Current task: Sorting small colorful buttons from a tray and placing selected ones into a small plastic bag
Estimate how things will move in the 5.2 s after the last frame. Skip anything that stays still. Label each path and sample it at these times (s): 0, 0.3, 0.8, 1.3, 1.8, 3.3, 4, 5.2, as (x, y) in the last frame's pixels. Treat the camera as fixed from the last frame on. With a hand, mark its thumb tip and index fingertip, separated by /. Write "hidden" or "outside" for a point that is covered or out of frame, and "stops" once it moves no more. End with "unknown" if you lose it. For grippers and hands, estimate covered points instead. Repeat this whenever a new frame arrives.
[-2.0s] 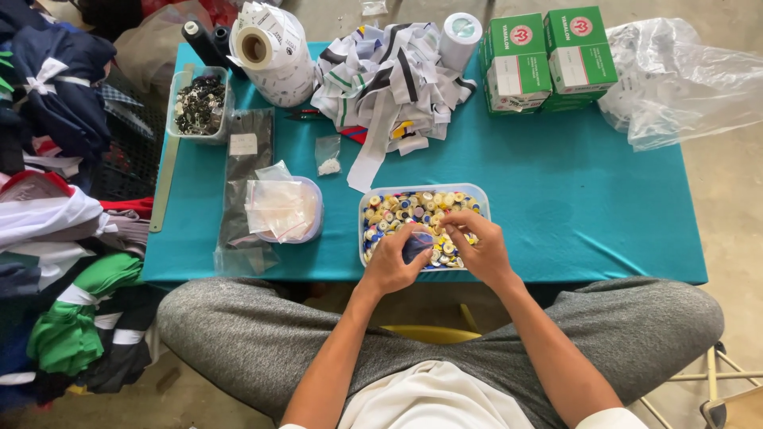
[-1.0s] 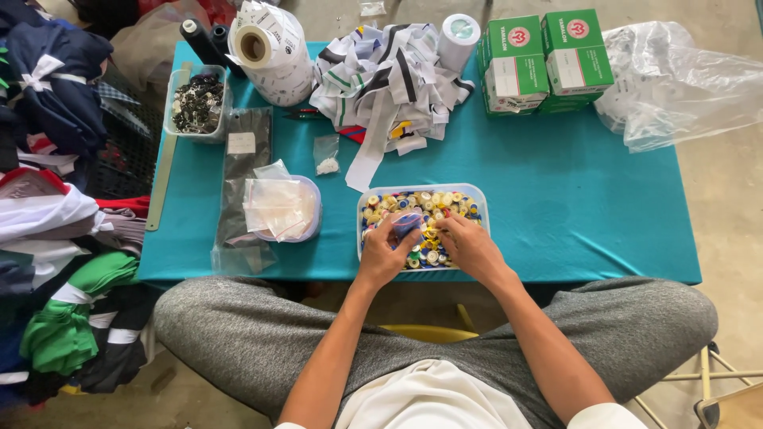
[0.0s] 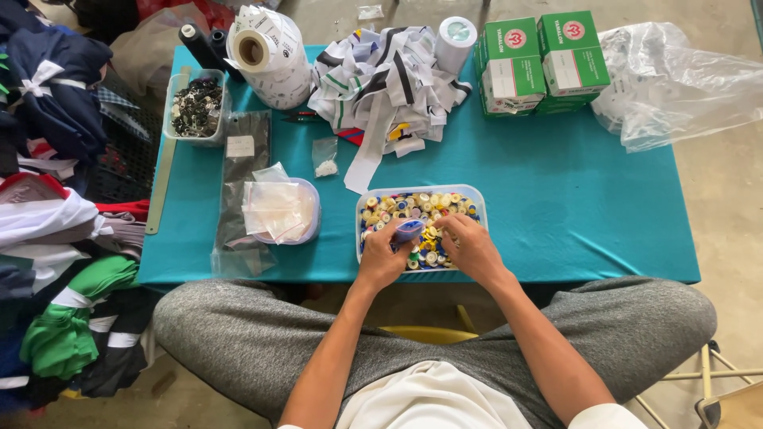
right hand: (446, 232)/(433, 226) (450, 230)/(436, 222) (453, 227)/(445, 213) (451, 225)/(445, 208) (456, 220)/(447, 203) (436, 223)/(433, 216) (434, 224)/(431, 215) (427, 254)/(420, 230)

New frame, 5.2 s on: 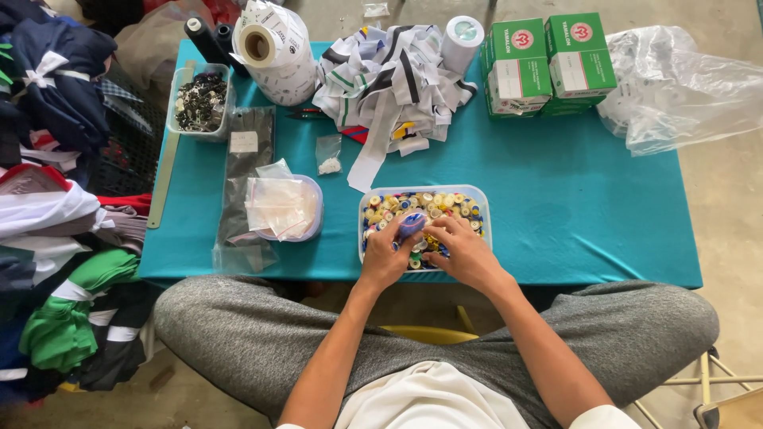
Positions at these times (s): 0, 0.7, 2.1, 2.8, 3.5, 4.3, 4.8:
left hand: (422, 231)/(418, 219) (422, 228)/(414, 226) (420, 230)/(410, 236) (423, 231)/(409, 238) (431, 237)/(422, 233) (424, 233)/(419, 223) (423, 234)/(413, 228)
right hand: (429, 254)/(422, 229) (438, 237)/(435, 227) (447, 222)/(446, 205) (456, 211)/(449, 203) (438, 227)/(432, 222) (440, 230)/(432, 222) (429, 249)/(429, 240)

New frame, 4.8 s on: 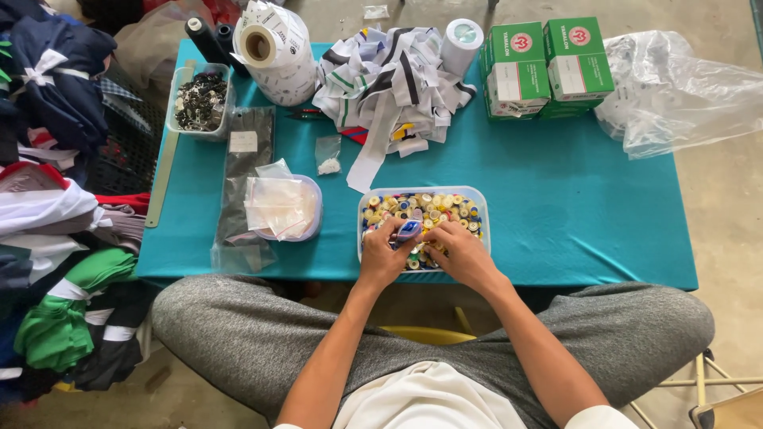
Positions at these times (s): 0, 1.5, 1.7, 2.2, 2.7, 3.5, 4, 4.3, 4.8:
left hand: (422, 234)/(412, 229) (426, 235)/(409, 214) (423, 233)/(408, 214) (418, 228)/(404, 213) (434, 240)/(422, 234) (424, 235)/(410, 220) stops
right hand: (428, 250)/(427, 241) (450, 221)/(440, 212) (454, 219)/(442, 207) (425, 246)/(423, 239) (437, 223)/(432, 217) (436, 259)/(432, 239) (434, 247)/(429, 235) (439, 233)/(431, 218) (451, 223)/(440, 215)

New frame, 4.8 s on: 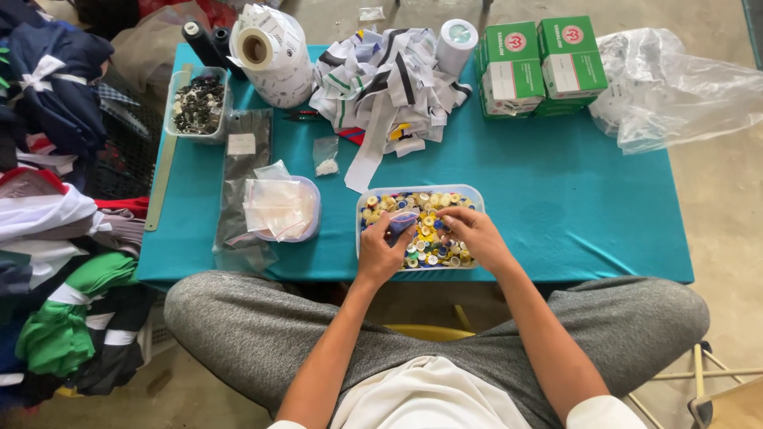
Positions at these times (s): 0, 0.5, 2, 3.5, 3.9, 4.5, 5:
small clear plastic bag of blue buttons: (401, 223) (401, 224) (415, 239) (410, 228) (406, 229) (415, 240) (408, 229)
left hand: (418, 224)/(407, 217) (416, 225)/(407, 219) (432, 238)/(422, 232) (428, 236)/(415, 228) (423, 231)/(417, 218) (435, 241)/(428, 233) (423, 232)/(417, 218)
right hand: (448, 219)/(437, 212) (437, 224)/(436, 209) (438, 226)/(433, 220) (447, 222)/(438, 212) (435, 233)/(432, 224) (433, 229)/(431, 218) (439, 232)/(436, 218)

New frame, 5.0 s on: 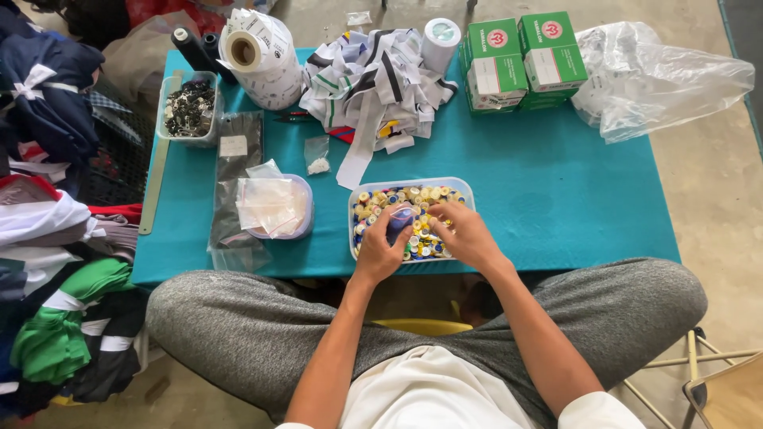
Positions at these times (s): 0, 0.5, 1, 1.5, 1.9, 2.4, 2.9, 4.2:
small clear plastic bag of blue buttons: (399, 220) (399, 218) (403, 222) (399, 219) (400, 226) (400, 228) (408, 236) (409, 233)
left hand: (415, 224)/(408, 210) (414, 223)/(402, 213) (418, 225)/(410, 214) (412, 222)/(407, 212) (423, 230)/(409, 213) (424, 228)/(411, 223) (430, 239)/(417, 231) (427, 240)/(419, 231)
right hand: (431, 223)/(427, 210) (424, 237)/(418, 223) (433, 213)/(427, 204) (431, 220)/(428, 201) (430, 225)/(425, 216) (429, 220)/(428, 211) (418, 227)/(408, 226) (424, 233)/(414, 223)

